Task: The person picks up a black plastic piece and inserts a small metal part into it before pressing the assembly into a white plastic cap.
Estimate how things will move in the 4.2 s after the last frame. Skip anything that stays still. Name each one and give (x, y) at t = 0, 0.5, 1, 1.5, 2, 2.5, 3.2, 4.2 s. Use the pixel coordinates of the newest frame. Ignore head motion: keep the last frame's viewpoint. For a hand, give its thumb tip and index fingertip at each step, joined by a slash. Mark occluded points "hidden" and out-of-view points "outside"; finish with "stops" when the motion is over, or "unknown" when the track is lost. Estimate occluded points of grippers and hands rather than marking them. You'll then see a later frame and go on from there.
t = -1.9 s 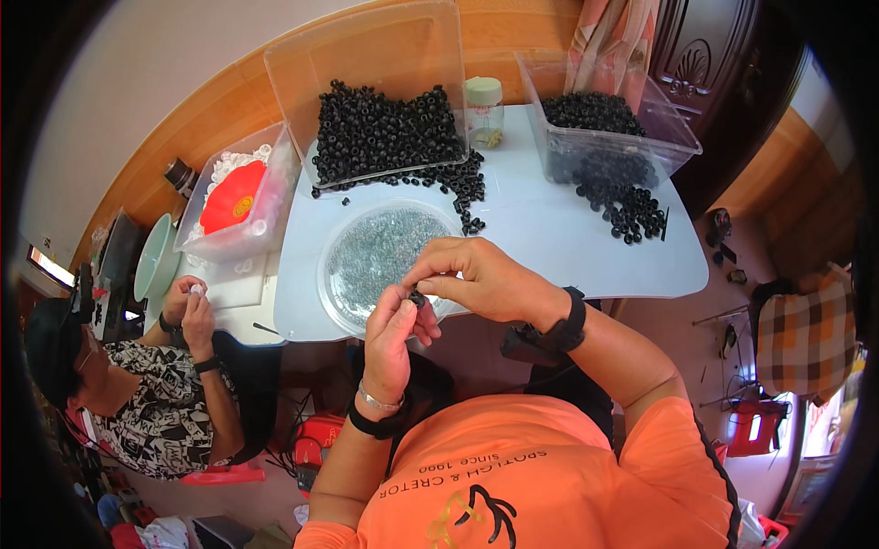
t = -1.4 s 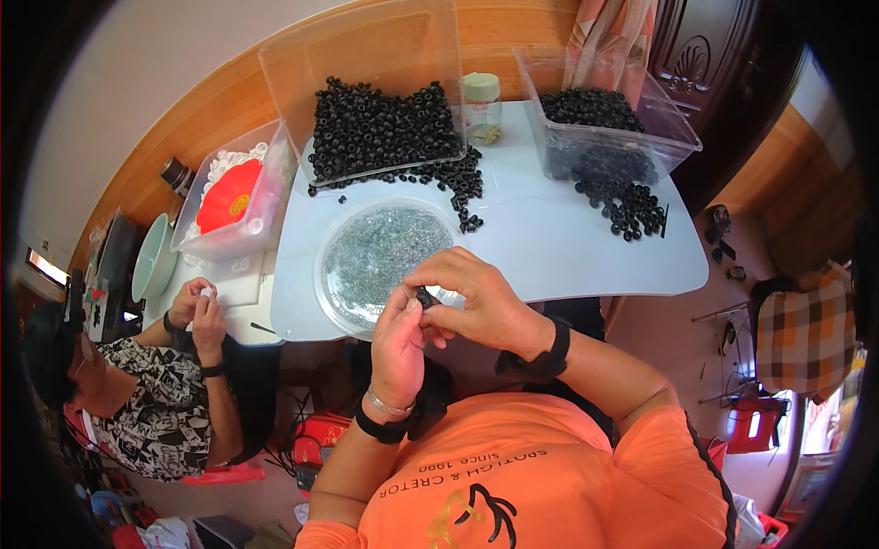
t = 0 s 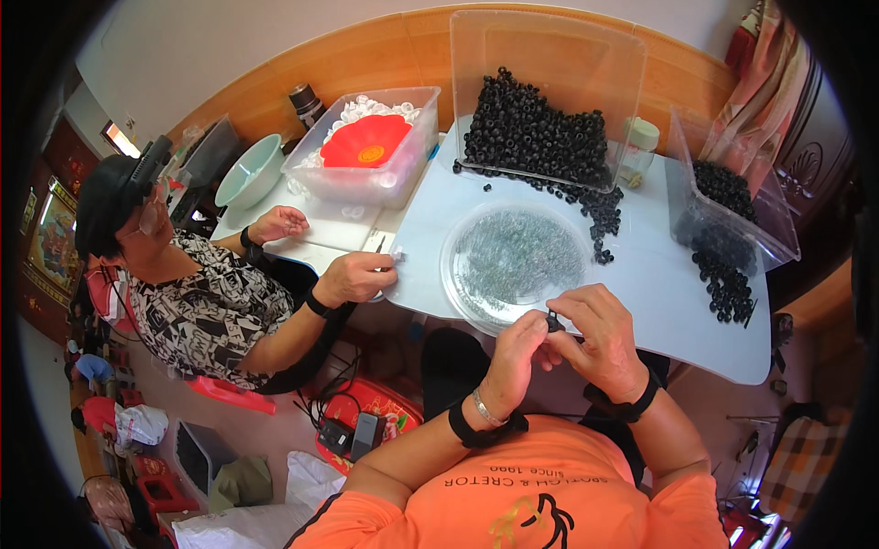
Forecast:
small black plastic piece: (554, 321) (556, 327) (611, 266) (716, 240) (670, 298) (652, 309) (646, 309) (644, 308)
white plastic cap: (398, 254) (398, 254) (398, 254) (398, 254) (401, 232) (397, 224) (384, 225) (379, 224)
left hand: (539, 321)/(557, 329) (539, 318)/(556, 337) (466, 308)/(488, 313) (389, 263)/(384, 245) (397, 258)/(395, 248) (391, 252)/(391, 247) stops
right hand: (556, 331)/(558, 305) (555, 332)/(555, 311) (610, 278)/(618, 252) (710, 250)/(716, 231) (662, 310)/(669, 289) (644, 318)/(651, 301) (639, 317)/(646, 299) (637, 316)/(645, 298)

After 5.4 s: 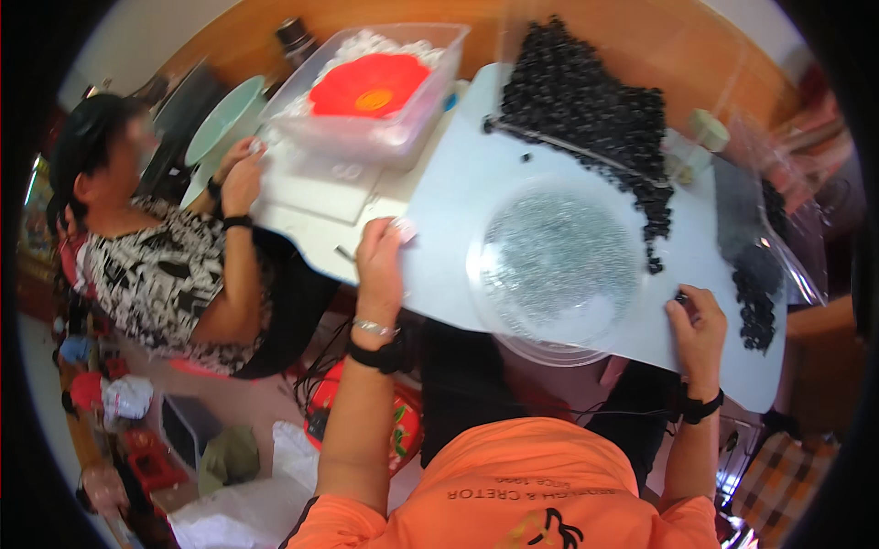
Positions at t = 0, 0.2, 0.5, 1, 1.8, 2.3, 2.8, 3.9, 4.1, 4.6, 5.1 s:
small black plastic piece: (681, 298) (706, 271) (800, 184) hidden hidden hidden hidden hidden hidden hidden hidden
white plastic cap: (402, 229) (384, 238) (398, 231) (401, 243) (404, 230) (400, 227) (407, 226) (397, 208) stops
left hand: (391, 231)/(401, 224) (378, 237)/(389, 231) (388, 233)/(399, 227) (386, 244)/(399, 236) (387, 231)/(405, 213) (382, 226)/(402, 209) (392, 226)/(404, 211) (385, 207)/(401, 208) stops
right hand: (674, 306)/(682, 290) (700, 281)/(710, 262) (794, 187)/(801, 169) (562, 220)/(563, 209) (423, 222)/(418, 219) (423, 228)/(419, 227) (424, 223)/(421, 223) (411, 200)/(408, 199) stops

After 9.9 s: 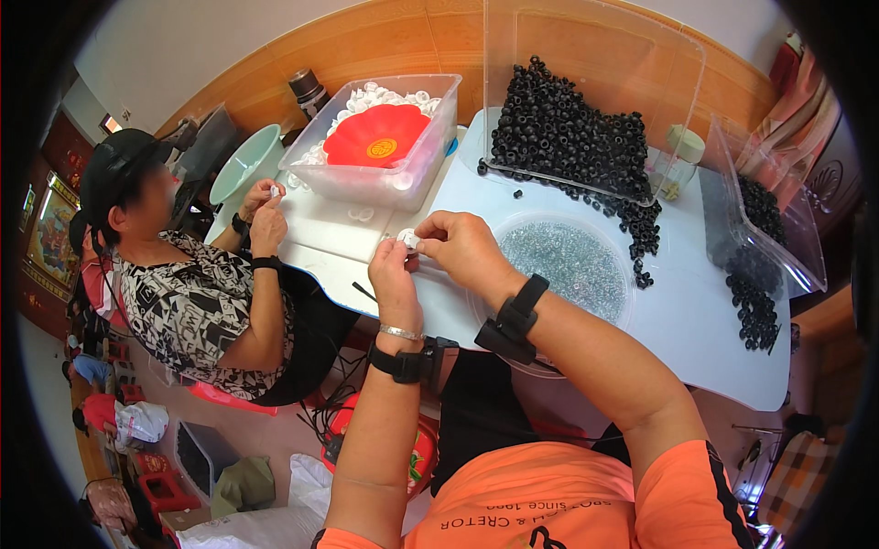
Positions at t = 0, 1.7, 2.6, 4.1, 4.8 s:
right hand: (421, 245)/(423, 235) (430, 234)/(420, 238) (426, 237)/(420, 240) (437, 236)/(424, 238) (454, 207)/(456, 212)

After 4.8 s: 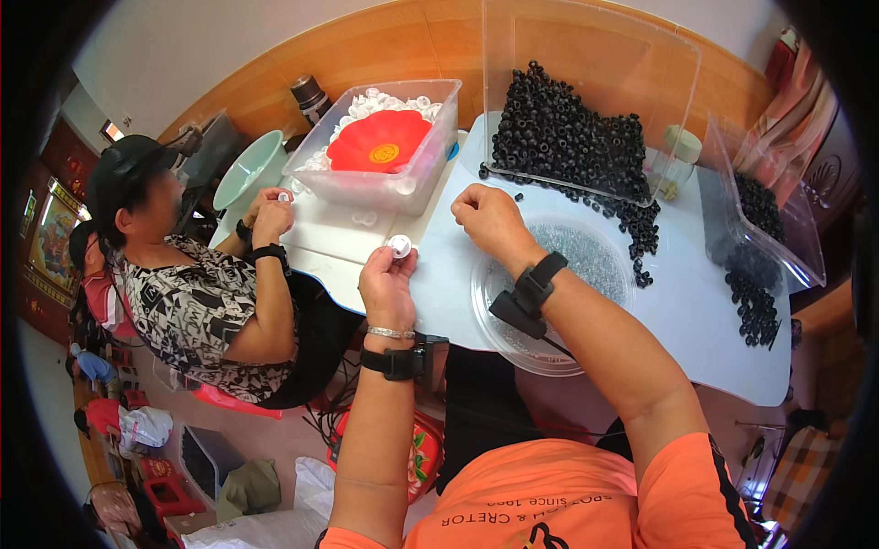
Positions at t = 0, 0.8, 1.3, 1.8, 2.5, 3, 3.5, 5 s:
white plastic cap: (400, 246) (360, 243) (345, 244) (343, 238) (343, 238) (343, 238) (343, 238) (349, 244)
left hand: (384, 247)/(395, 242) (350, 241)/(358, 244) (356, 253)/(348, 245) (444, 284)/(427, 252) (448, 275)/(426, 241) (335, 256)/(374, 235) (331, 267)/(370, 241) (355, 249)/(343, 248)
right hand: (456, 209)/(457, 214) (444, 235)/(444, 232) (456, 204)/(454, 199) (560, 199)/(559, 192) (618, 217)/(614, 220) (623, 222)/(617, 222) (622, 226)/(617, 222) (628, 227)/(627, 231)

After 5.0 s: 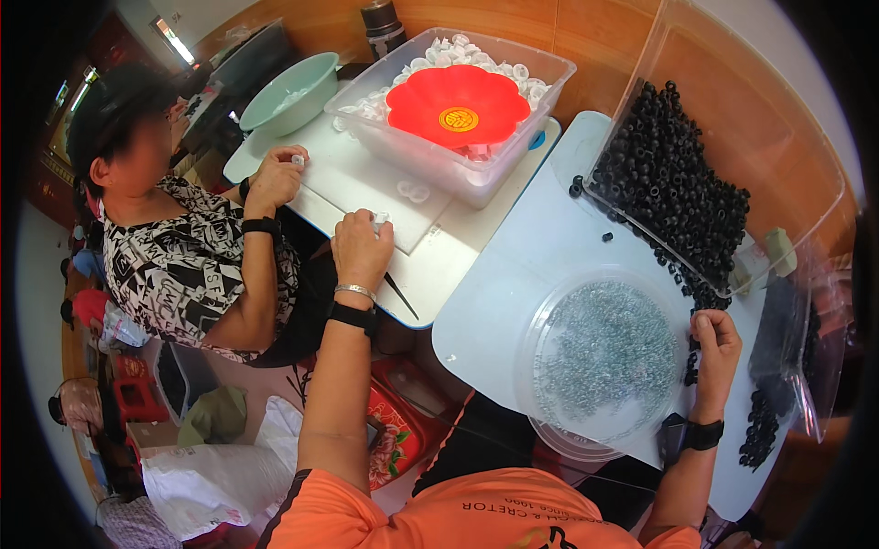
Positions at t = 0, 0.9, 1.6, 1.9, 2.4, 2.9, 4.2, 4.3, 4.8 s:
white plastic cap: (380, 220) (379, 225) (400, 232) (421, 238) (437, 250) (443, 259) (471, 273) (470, 271) hidden
left hand: (385, 226)/(371, 219) (365, 231)/(372, 228) (385, 241)/(409, 235) (411, 251)/(415, 233) (422, 265)/(421, 244) (428, 277)/(424, 250) (462, 287)/(462, 266) (462, 287)/(462, 264) unknown

